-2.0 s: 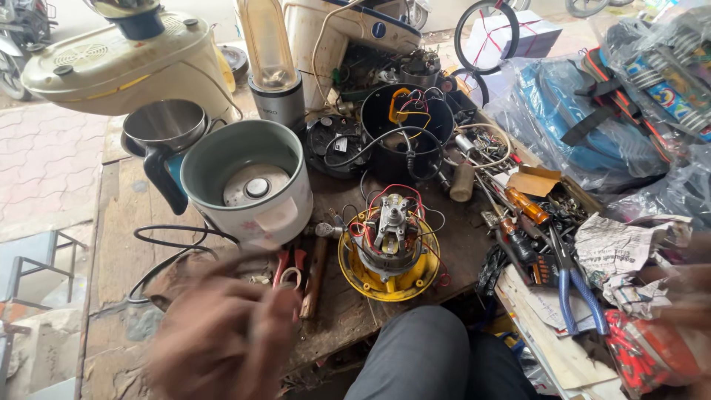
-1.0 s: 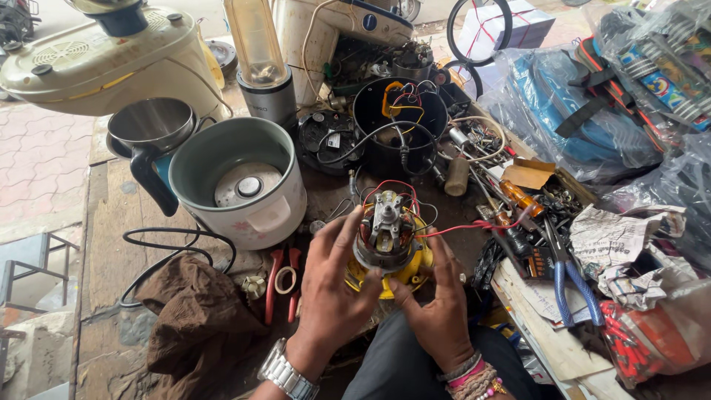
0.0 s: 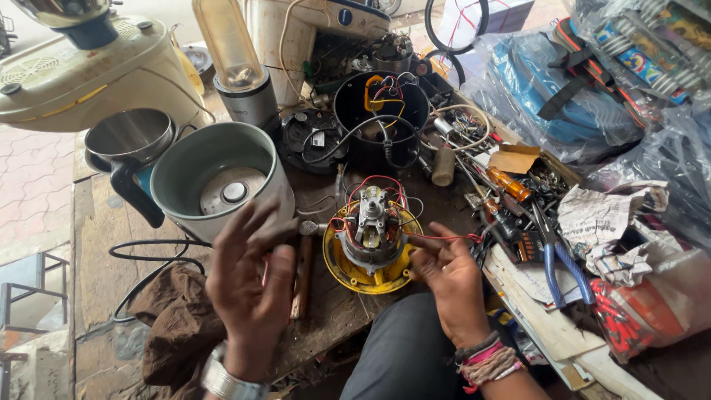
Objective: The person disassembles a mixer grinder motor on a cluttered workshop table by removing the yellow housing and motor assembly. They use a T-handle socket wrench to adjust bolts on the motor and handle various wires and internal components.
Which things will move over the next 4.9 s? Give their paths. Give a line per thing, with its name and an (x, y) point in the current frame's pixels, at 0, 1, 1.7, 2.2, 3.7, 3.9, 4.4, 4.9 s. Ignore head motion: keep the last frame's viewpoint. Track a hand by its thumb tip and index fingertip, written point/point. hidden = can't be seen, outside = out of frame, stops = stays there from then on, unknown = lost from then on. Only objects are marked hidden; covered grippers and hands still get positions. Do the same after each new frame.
mixer grinder motor with wires: (372, 228) (375, 179) (364, 244) (367, 251) (373, 233) stops
yellow plastic motor housing: (372, 270) (408, 230) (438, 209) stops
silver T-handle socket wrench: hidden hidden hidden hidden hidden hidden (508, 133) (495, 83)
left hand: (282, 260)/(257, 218) (411, 208)/(328, 159) (355, 215)/(357, 219) (356, 219)/(361, 232) (395, 254)/(343, 216) stops
right hand: (423, 257)/(428, 236) (402, 253)/(441, 201) (471, 231)/(515, 204) (401, 294)/(405, 264) (500, 186)/(490, 185) (499, 184)/(494, 186) (504, 147)/(489, 140) (503, 67)/(507, 69)

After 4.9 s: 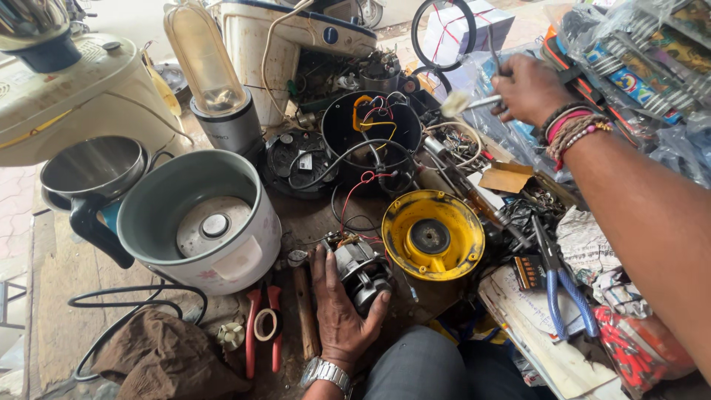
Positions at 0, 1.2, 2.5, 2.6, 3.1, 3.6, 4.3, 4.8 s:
mixer grinder motor with wires: (361, 271) (372, 279) (361, 272) (366, 269) (377, 278) (358, 263) (375, 248) (373, 247)
silver T-handle socket wrench: (484, 100) (437, 289) (414, 317) (414, 316) (437, 292) (443, 240) (414, 244) (415, 247)
left hand: (386, 294)/(327, 251) (390, 299)/(378, 241) (346, 280)/(336, 278) (353, 272)/(343, 270) (359, 264)/(349, 260) (337, 243)/(332, 233) (351, 247)/(352, 212) (358, 266)/(353, 215)
right hand: (493, 84)/(497, 85) (442, 300)/(440, 290) (421, 331)/(417, 316) (422, 331)/(417, 316) (435, 306)/(430, 290) (439, 252)/(433, 245) (406, 267)/(406, 247) (406, 268)/(405, 247)

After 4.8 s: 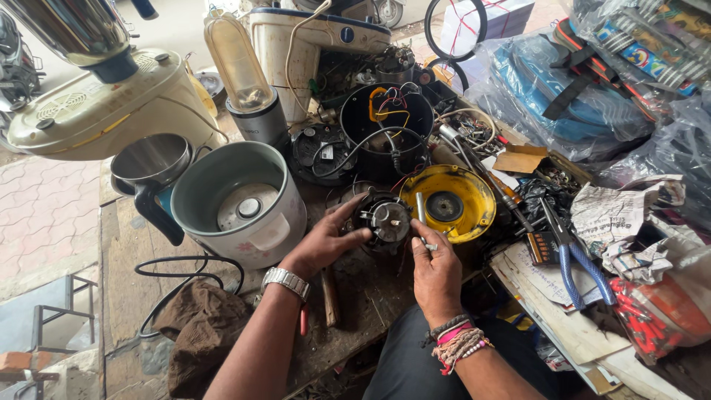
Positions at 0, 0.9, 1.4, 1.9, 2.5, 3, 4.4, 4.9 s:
mixer grinder motor with wires: (384, 221) (378, 223) (389, 236) (390, 238) (378, 236) stops
silver T-handle socket wrench: (423, 219) (417, 222) (418, 239) (415, 260) (403, 254) (401, 253) (392, 246) (403, 246)
left hand: (371, 238)/(366, 194) (377, 232)/(362, 198) (402, 267)/(385, 210) (407, 266)/(378, 216) (375, 248)/(380, 210) (379, 249)/(382, 213) (390, 267)/(380, 210) (393, 264)/(380, 206)
right hand: (414, 238)/(414, 220) (413, 240)/(411, 222) (417, 242)/(413, 235) (415, 264)/(408, 260) (406, 254)/(400, 250) (402, 250)/(399, 248) (407, 254)/(398, 230) (423, 257)/(418, 234)

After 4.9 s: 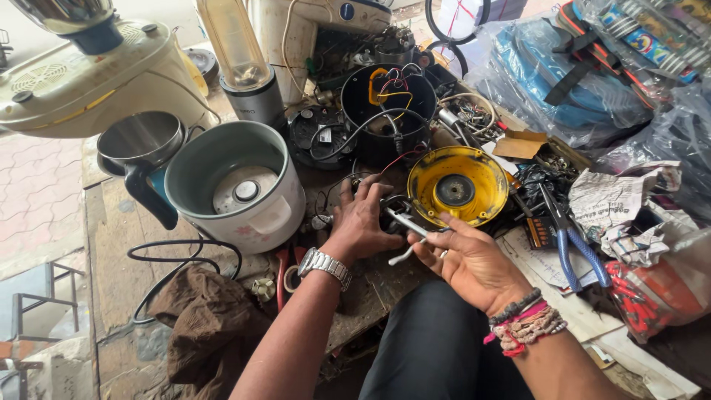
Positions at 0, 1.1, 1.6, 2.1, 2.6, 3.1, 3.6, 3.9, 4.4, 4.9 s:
right hand: (435, 239)/(429, 216) (427, 246)/(470, 222) (421, 245)/(426, 232) (413, 253)/(457, 207) (421, 247)/(412, 225) (427, 242)/(474, 203) (426, 241)/(437, 213) (410, 252)/(422, 224) (423, 253)/(406, 236) (431, 244)/(422, 240)

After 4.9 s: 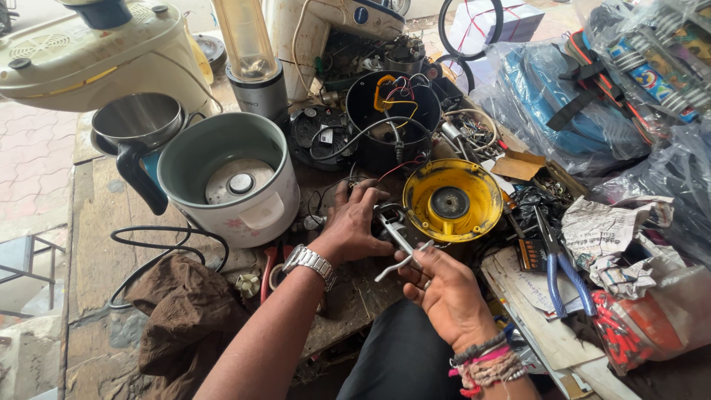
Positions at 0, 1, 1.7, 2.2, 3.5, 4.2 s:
right hand: (420, 255)/(412, 250) (403, 259)/(416, 229) (408, 256)/(410, 236) (429, 257)/(480, 234) (426, 247)/(413, 257) (392, 263)/(410, 241)

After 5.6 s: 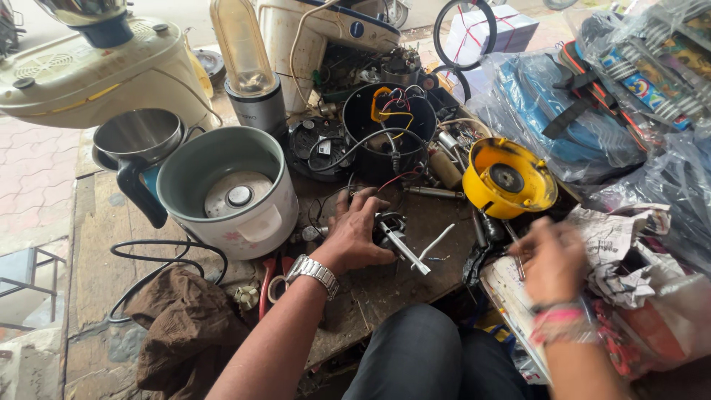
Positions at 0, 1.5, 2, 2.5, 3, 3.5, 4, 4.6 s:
mixer grinder motor with wires: (383, 228) (394, 224) (390, 216) (395, 219) (392, 227) (398, 209) (403, 223) (400, 225)
silver T-handle socket wrench: (409, 253) (429, 238) (426, 237) (426, 237) (426, 237) (426, 237) (426, 237) (432, 244)
left hand: (391, 260)/(387, 205) (404, 254)/(395, 202) (398, 249)/(392, 199) (401, 249)/(395, 198) (400, 256)/(394, 202) (406, 240)/(397, 188) (408, 249)/(402, 198) (409, 258)/(401, 202)
right hand: (532, 224)/(538, 226) (466, 215)/(500, 193) (429, 278)/(428, 271) (434, 282)/(435, 270) (466, 267)/(468, 250) (467, 271)/(473, 252) (499, 257)/(514, 231) (429, 264)/(425, 250)

